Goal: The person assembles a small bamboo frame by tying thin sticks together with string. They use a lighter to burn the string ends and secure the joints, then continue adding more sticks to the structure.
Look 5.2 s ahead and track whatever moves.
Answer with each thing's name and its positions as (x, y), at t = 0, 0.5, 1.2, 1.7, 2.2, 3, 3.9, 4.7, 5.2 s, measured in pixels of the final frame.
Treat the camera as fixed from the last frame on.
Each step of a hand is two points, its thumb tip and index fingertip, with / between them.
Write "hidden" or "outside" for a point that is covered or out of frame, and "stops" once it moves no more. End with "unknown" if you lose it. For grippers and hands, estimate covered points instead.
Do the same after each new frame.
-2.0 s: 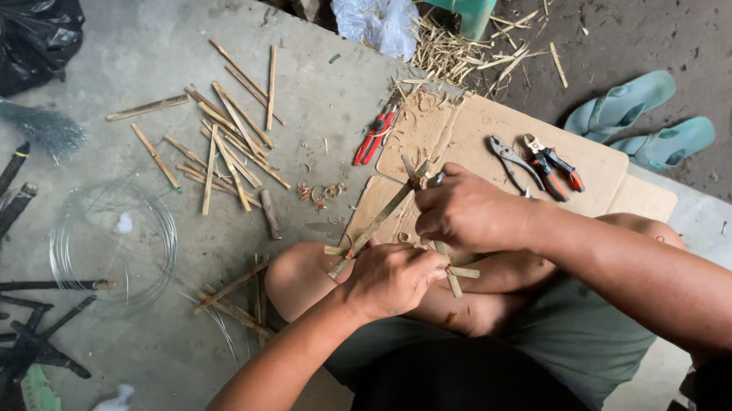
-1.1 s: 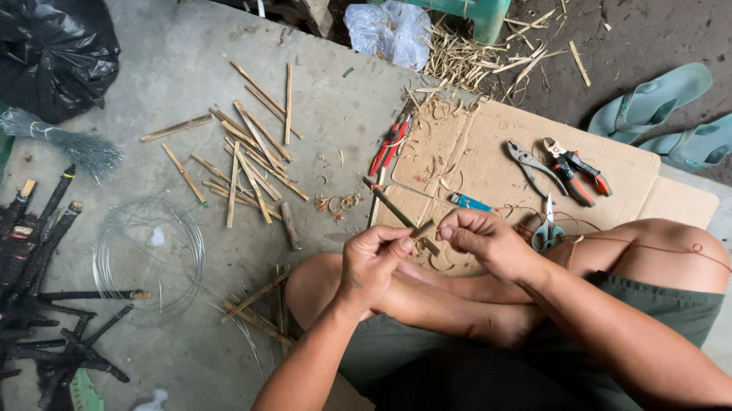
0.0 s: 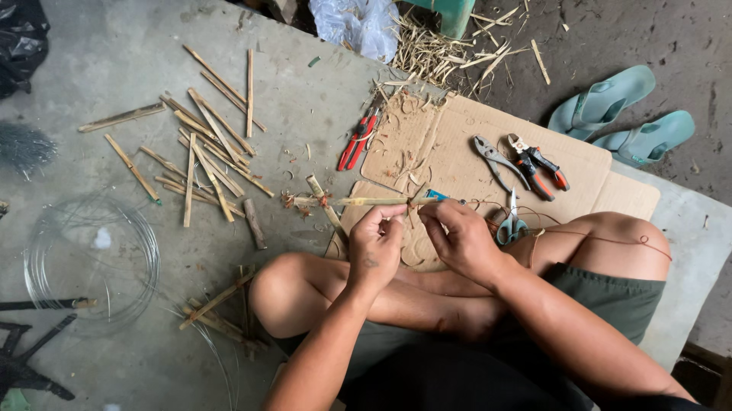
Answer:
triangular bamboo frame: (357, 210) (321, 233) (325, 330) (325, 324) (335, 325) (351, 334) (356, 330) (359, 325) (357, 324)
short piece of brown string: (413, 205) (382, 224) (317, 297) (318, 291) (332, 286) (362, 286) (360, 286) (367, 278) (371, 283)
left hand: (400, 218)/(406, 210) (379, 227)/(375, 218) (315, 297)/(303, 293) (321, 293)/(311, 289) (332, 292)/(320, 279) (365, 299)/(357, 295) (362, 288)/(356, 283) (367, 284)/(355, 281) (366, 292)/(353, 284)
right hand: (425, 219)/(424, 216) (397, 230)/(388, 229) (328, 297)/(313, 294) (339, 299)/(321, 298) (350, 283)/(354, 281) (355, 262)/(354, 261) (368, 285)/(362, 280) (380, 268)/(382, 270) (393, 280)/(391, 281)

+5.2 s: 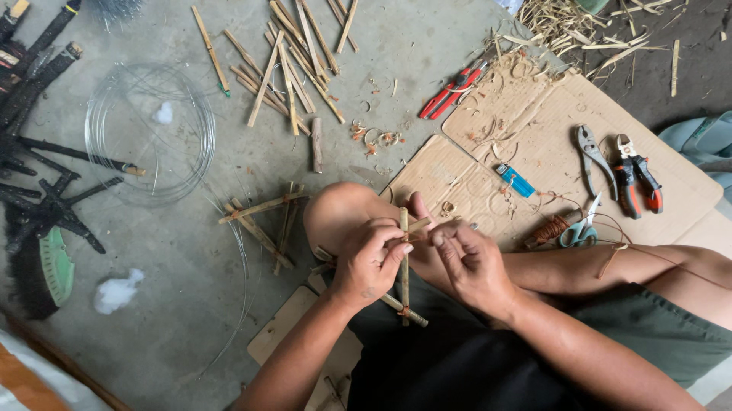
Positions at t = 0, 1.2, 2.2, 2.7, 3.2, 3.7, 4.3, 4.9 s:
triangular bamboo frame: (391, 272) (377, 264) (398, 279) (398, 279) (400, 281) (404, 284) (410, 290) (410, 288)
short piece of brown string: (416, 237) (417, 242) (424, 245) (422, 246) (420, 248) (423, 248) (425, 246) (428, 264)
left hand: (410, 244)/(400, 232) (417, 248)/(408, 227) (418, 250)/(419, 237) (414, 247)/(419, 235) (407, 242)/(413, 233) (413, 246)/(408, 231) (425, 265)/(418, 243) (418, 259)/(423, 253)
right hand: (438, 242)/(435, 242) (431, 236)/(428, 227) (442, 251)/(435, 250) (440, 254)/(433, 256) (440, 237)/(434, 243) (437, 250)/(435, 246) (418, 203)/(416, 213) (442, 234)/(443, 237)

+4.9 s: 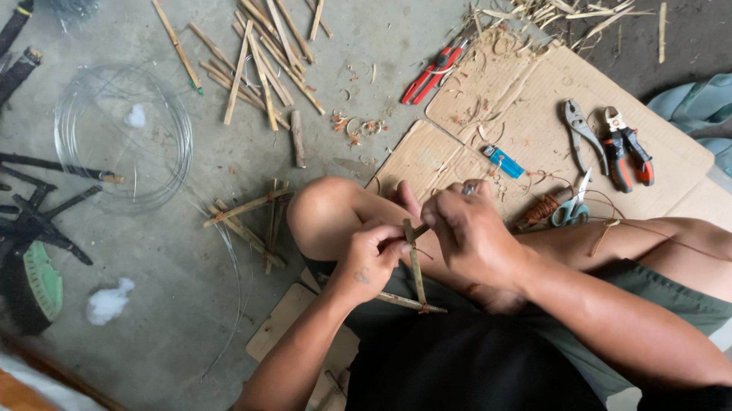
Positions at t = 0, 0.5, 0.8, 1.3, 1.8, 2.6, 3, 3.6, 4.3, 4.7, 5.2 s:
triangular bamboo frame: (403, 274) (404, 271) (402, 261) (332, 226) (345, 250) (367, 247) (361, 239) (369, 246) (375, 238) (366, 197) (321, 204)
short piece of brown string: (419, 248) (418, 238) (400, 210) (302, 201) (312, 210) (323, 222) (325, 222) (330, 223) (328, 231) (331, 244) (335, 259)
left hand: (410, 244)/(415, 237) (403, 239)/(402, 207) (392, 213)/(397, 204) (294, 199)/(293, 192) (310, 208)/(313, 200) (316, 226)/(316, 223) (316, 228)/(312, 222) (319, 231)/(318, 225) (310, 231)/(305, 232) (328, 238)/(322, 235) (342, 266)/(337, 268)
right hand: (431, 217)/(432, 220) (434, 237)/(435, 238) (420, 199)/(417, 200) (326, 215)/(320, 196) (320, 217)/(313, 209) (327, 219)/(326, 205) (332, 230)/(322, 217) (334, 219)/(339, 221) (352, 232)/(359, 229) (344, 237)/(351, 233) (330, 247)/(331, 246)

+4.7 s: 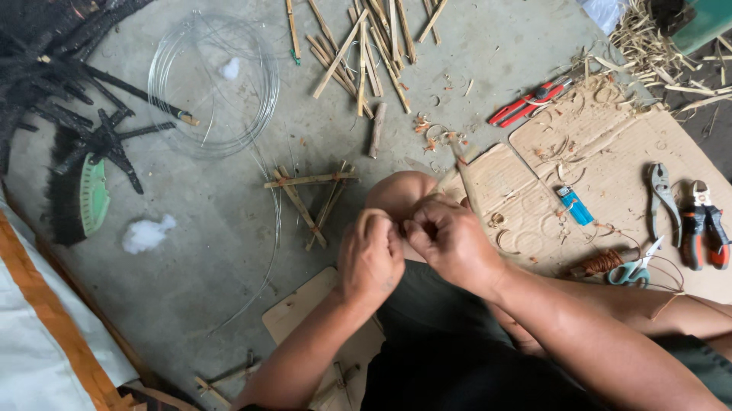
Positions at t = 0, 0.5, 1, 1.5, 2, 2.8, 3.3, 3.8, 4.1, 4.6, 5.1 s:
triangular bamboo frame: (440, 200) (392, 196) (392, 200) (401, 200) (406, 196) (400, 191) (408, 195) (400, 199) stops
short piece of brown string: (392, 236) (391, 252) (406, 245) (411, 251) (409, 248) (403, 241) (413, 241) (407, 245) (411, 251) (402, 246) (405, 253)
left hand: (391, 230)/(388, 225) (398, 260)/(394, 260) (397, 256)/(396, 259) (403, 255)/(405, 258) (406, 249)/(398, 249) (408, 246)/(399, 230) (403, 243)/(404, 242) (402, 248)/(399, 247) (410, 257)/(406, 260) (399, 247)/(382, 222) (402, 254)/(392, 223)
right hand: (410, 232)/(416, 231) (388, 239)/(388, 239) (414, 227)/(411, 228) (416, 226)/(417, 228) (411, 259)/(408, 242) (405, 239)/(405, 239) (429, 245)/(427, 240) (422, 228)/(420, 236) (413, 228)/(417, 236) (411, 252)/(414, 239) (409, 253)/(409, 248)

